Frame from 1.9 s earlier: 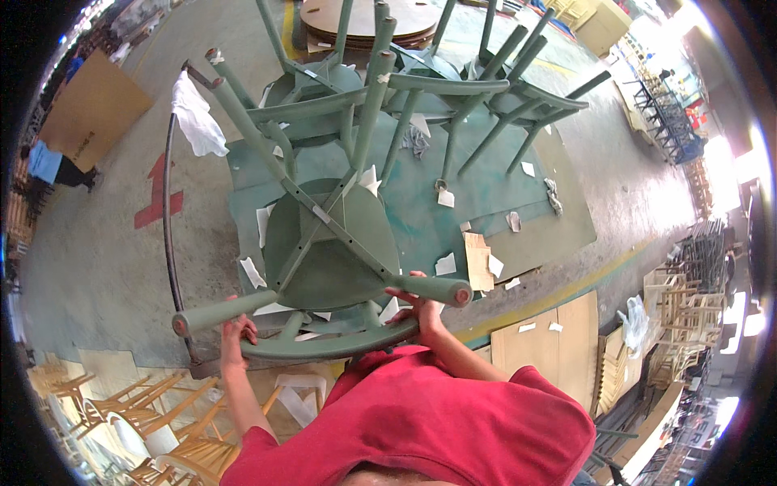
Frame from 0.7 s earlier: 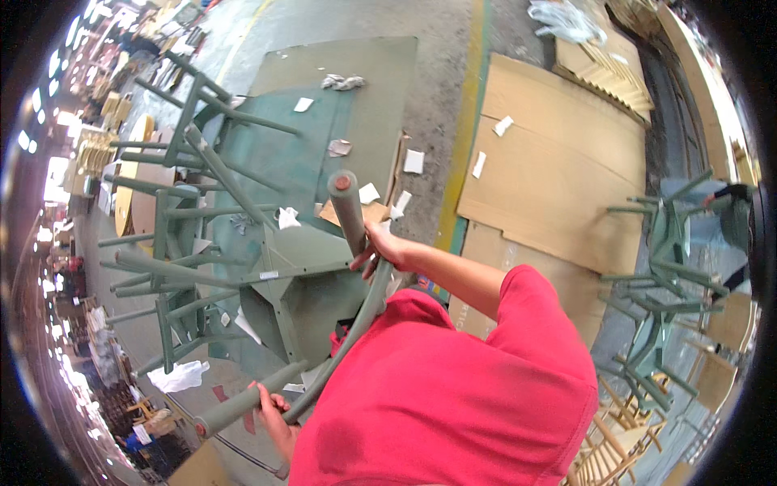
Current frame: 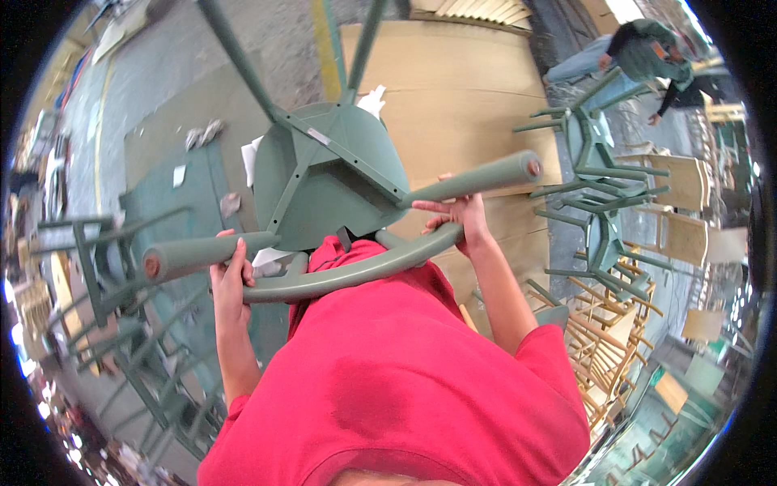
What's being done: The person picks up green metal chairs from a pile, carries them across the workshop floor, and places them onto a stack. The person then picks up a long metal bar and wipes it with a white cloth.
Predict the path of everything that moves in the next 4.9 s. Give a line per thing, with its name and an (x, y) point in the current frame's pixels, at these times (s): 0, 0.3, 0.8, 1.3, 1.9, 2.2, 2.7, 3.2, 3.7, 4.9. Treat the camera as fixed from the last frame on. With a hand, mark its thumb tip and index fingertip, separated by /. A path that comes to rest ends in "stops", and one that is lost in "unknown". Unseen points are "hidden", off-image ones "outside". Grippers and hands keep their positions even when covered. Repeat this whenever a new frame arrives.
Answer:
green chair pair stacked seat to seat: (325, 176) (397, 23) (511, 1) outside (575, 18) (579, 27) (580, 30) (582, 27) (573, 10) (574, 21)
left hand: (241, 241)/(234, 232) (300, 83)/(296, 78) outside/(423, 0) outside (520, 7)/(518, 6) (523, 10)/(521, 10) (523, 10)/(520, 10) (521, 10)/(517, 9) (521, 7)/(514, 6) (539, 51)/(527, 45)
right hand: (466, 179)/(441, 179) (522, 159)/(502, 152) (557, 124)/(537, 117) (564, 85)/(553, 81) (561, 82)/(556, 81) (557, 87)/(552, 86) (558, 87)/(551, 85) (560, 86)/(555, 86) (585, 79)/(576, 77) (599, 92)/(590, 93)

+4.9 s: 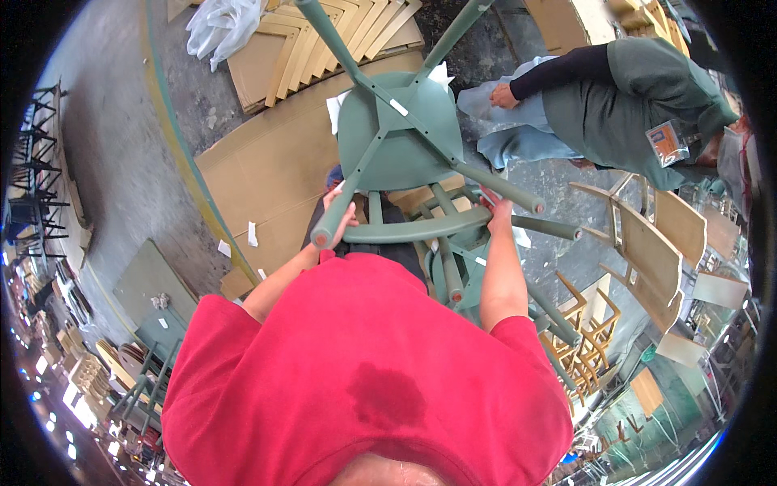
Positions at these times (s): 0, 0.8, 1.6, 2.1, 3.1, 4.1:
green chair pair stacked seat to seat: (398, 131) (400, 135) (389, 154) stops
left hand: (353, 206)/(340, 191) (384, 216)/(372, 191) (337, 350)/(342, 348) (308, 378)/(313, 374) (174, 439)/(178, 439) (167, 426)/(171, 426)
right hand: (509, 186)/(497, 181) (516, 182)/(507, 183) (241, 302)/(231, 274) (264, 304)/(273, 291) (148, 390)/(146, 381) (136, 395)/(129, 390)

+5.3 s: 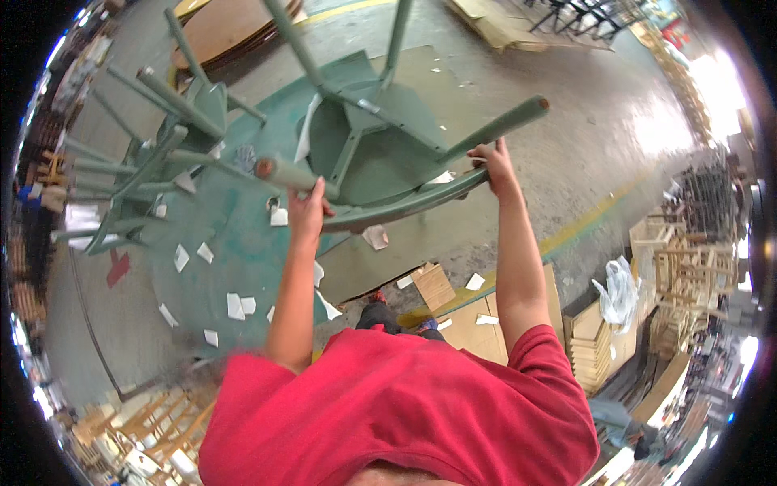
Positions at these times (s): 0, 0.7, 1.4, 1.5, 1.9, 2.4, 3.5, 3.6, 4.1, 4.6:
green chair pair stacked seat to seat: (370, 140) (418, 224) (473, 362) (485, 378) (539, 406) (596, 416) (592, 402) (587, 404) (562, 414) (562, 414)
left hand: (320, 180)/(310, 181) (278, 247)/(271, 233) (330, 368)/(324, 348) (353, 382)/(346, 362) (475, 386)/(470, 367) (579, 372)/(580, 361) (560, 392)/(558, 385) (560, 393)/(559, 384) (465, 416)/(455, 411) (422, 427)/(419, 425)
right hand: (476, 149)/(482, 134) (460, 262)/(473, 251) (481, 397)/(506, 376) (494, 408)/(517, 388) (531, 431)/(542, 420) (563, 439)/(565, 442) (552, 433)/(554, 431) (545, 432)/(550, 431) (560, 421)/(566, 420) (539, 393)/(553, 387)

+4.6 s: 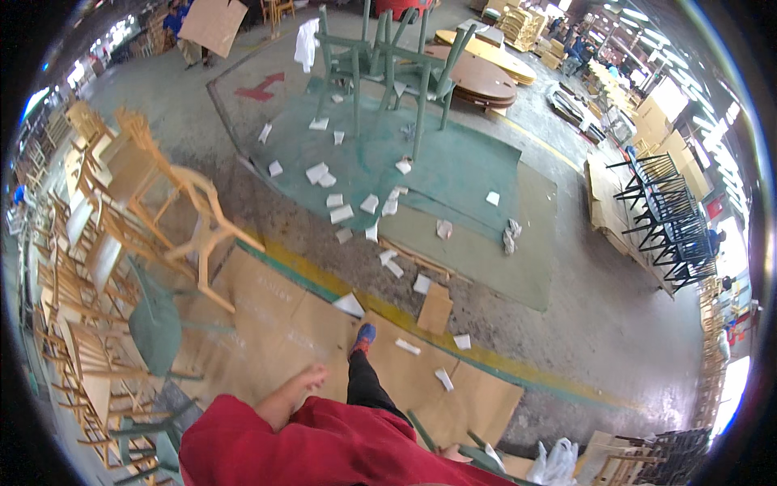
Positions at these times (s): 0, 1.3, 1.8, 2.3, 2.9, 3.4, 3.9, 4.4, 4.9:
left hand: (330, 373)/(326, 374) (377, 40)/(375, 43) (390, 44)/(382, 39) (385, 51)/(376, 47) (386, 50)/(379, 45) (392, 47)/(381, 42) (386, 47)/(376, 45) (398, 48)/(386, 41) (407, 48)/(396, 43)
right hand: (461, 445)/(472, 457) (454, 67)/(470, 79) (450, 76)/(467, 75) (452, 76)/(467, 75) (453, 73)/(462, 71) (450, 73)/(463, 72) (452, 71)/(463, 71) (453, 66)/(464, 68) (469, 67)/(476, 72)

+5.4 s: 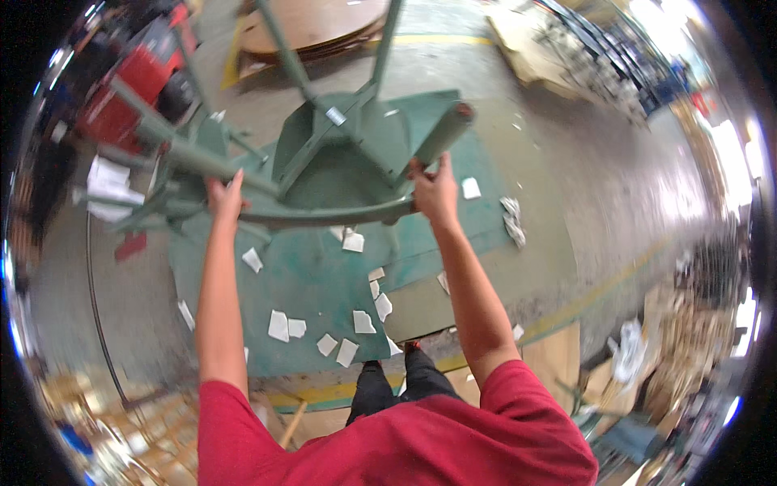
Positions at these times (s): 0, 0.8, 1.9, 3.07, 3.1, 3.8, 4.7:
green chair pair stacked seat to seat: (340, 156) (441, 375) outside outside outside hidden hidden
left hand: (240, 171)/(222, 163) (282, 308)/(275, 287) (499, 476)/(497, 461) outside/(488, 477) outside/(488, 475) (273, 402)/(271, 402) (122, 215)/(120, 215)
right hand: (412, 163)/(429, 157) (456, 394)/(470, 375) outside outside outside (476, 406)/(477, 407) (201, 146)/(246, 124)

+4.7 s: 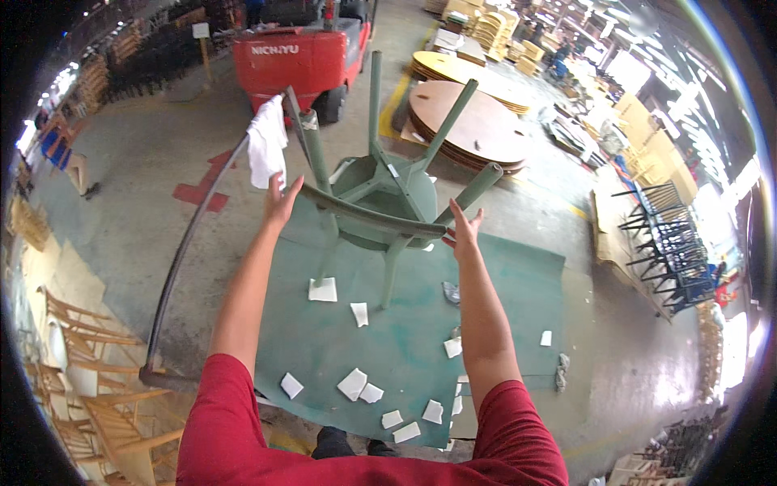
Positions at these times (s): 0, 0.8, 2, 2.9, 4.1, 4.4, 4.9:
green chair pair stacked seat to seat: (382, 200) (394, 212) (399, 404) outside outside outside outside
left hand: (300, 179)/(282, 171) (346, 194)/(334, 190) (291, 375)/(291, 359) outside outside outside outside
right hand: (451, 202)/(480, 210) (467, 210)/(478, 212) (412, 485)/(422, 484) outside outside outside outside

